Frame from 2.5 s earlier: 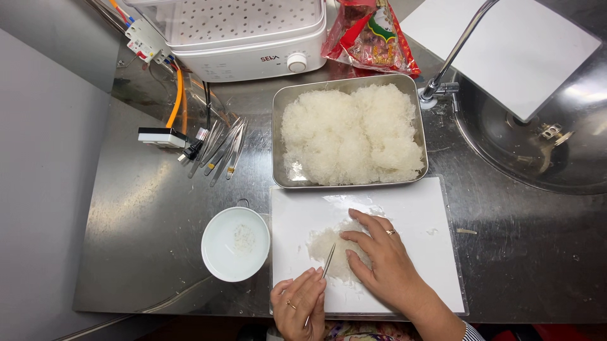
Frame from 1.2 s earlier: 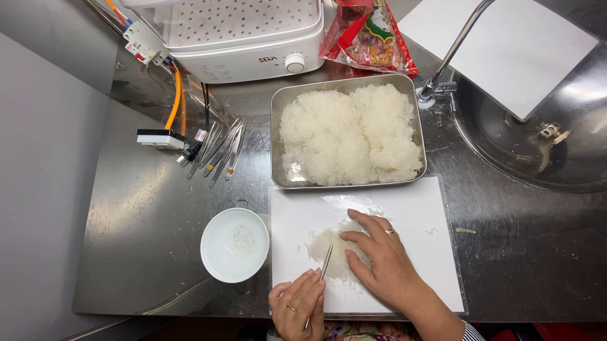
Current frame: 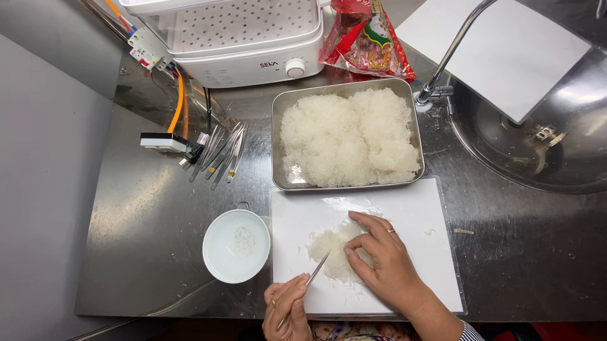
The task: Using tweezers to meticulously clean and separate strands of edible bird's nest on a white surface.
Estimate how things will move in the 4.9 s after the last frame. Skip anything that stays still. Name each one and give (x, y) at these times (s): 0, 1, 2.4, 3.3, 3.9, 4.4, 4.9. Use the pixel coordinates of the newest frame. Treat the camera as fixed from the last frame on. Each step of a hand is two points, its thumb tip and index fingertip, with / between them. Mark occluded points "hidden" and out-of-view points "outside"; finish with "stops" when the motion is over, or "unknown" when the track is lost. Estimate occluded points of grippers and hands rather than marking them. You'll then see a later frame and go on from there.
left hand: (298, 297)/(306, 287) (306, 300)/(313, 290) (310, 299)/(316, 289) (309, 301)/(314, 290) (309, 300)/(315, 289) (308, 300)/(314, 289) (299, 308)/(305, 297)
right hand: (348, 249)/(349, 250) (337, 268)/(331, 252) (339, 263)/(341, 249) stops

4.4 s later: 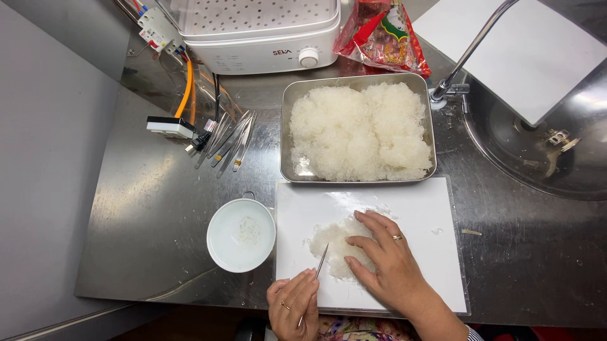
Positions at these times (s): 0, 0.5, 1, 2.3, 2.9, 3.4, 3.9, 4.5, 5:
metal tweezers: (318, 272) (314, 275) (238, 279) (317, 285) (322, 285) (324, 284) (323, 284) (320, 285) (234, 279)
left hand: (313, 292)/(319, 282) (304, 300)/(311, 289) (242, 305)/(241, 292) (312, 307)/(316, 294) (317, 308)/(322, 295) (319, 305)/(323, 294) (318, 305)/(323, 293) (312, 307)/(317, 295) (239, 304)/(236, 292)
right hand: (346, 256)/(350, 241) (346, 256)/(350, 242) (318, 279)/(317, 254) (369, 243)/(362, 230) (370, 245)/(359, 233) (370, 245)/(359, 233) (370, 245)/(359, 233) (372, 247)/(360, 234) (380, 252)/(361, 242)

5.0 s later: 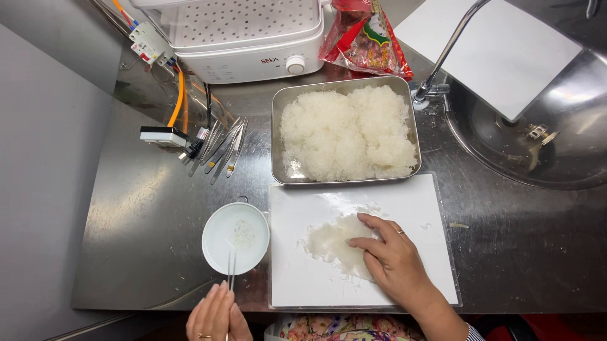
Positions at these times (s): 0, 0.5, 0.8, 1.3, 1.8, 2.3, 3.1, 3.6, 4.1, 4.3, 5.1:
metal tweezers: (230, 281) (339, 278) (342, 277) (339, 277) (337, 273) (333, 274) (332, 275) (332, 273) (332, 272) (332, 273) (335, 278)
left hand: (236, 306)/(233, 294) (335, 301)/(338, 290) (337, 300)/(342, 288) (331, 297)/(336, 285) (329, 290)/(334, 281) (323, 290)/(329, 279) (323, 288)/(330, 278) (321, 288)/(328, 277) (321, 286)/(329, 277) (321, 287)/(329, 276) (320, 292)/(331, 284)
right hand: (372, 248)/(353, 239) (373, 241)/(365, 229) (372, 241)/(364, 230) (372, 242)/(365, 230) (371, 241)/(364, 229) (371, 242)/(364, 230) (371, 242)/(365, 231) (372, 242)/(365, 231) (372, 242)/(365, 230) (371, 241)/(364, 231) (359, 254)/(359, 250)

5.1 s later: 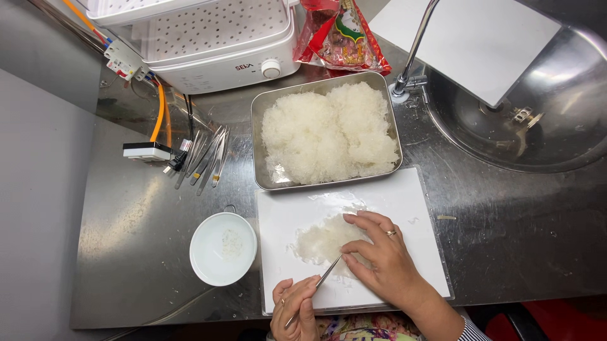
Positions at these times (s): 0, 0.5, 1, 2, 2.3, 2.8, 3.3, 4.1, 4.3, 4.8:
metal tweezers: (320, 281) (318, 280) (298, 283) (316, 288) (324, 291) (313, 289) stops
left hand: (305, 297)/(316, 288) (300, 296)/(311, 287) (275, 304)/(285, 291) (310, 306)/(316, 295) (315, 311)/(322, 299) (307, 309)/(312, 299) (306, 307)/(311, 295) (313, 306)/(319, 295) (314, 304)/(319, 294) (308, 309)/(313, 297)

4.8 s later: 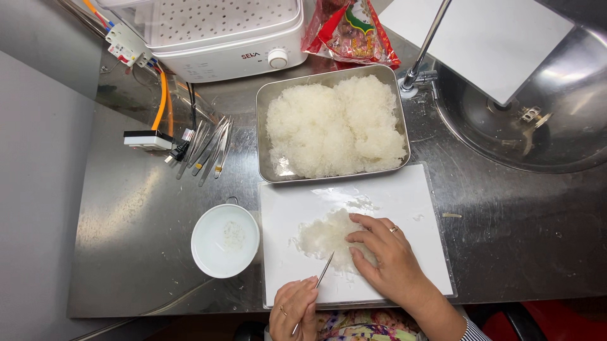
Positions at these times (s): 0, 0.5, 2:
right hand: (351, 248)/(348, 239) (346, 255)/(347, 251) (350, 248)/(347, 242)

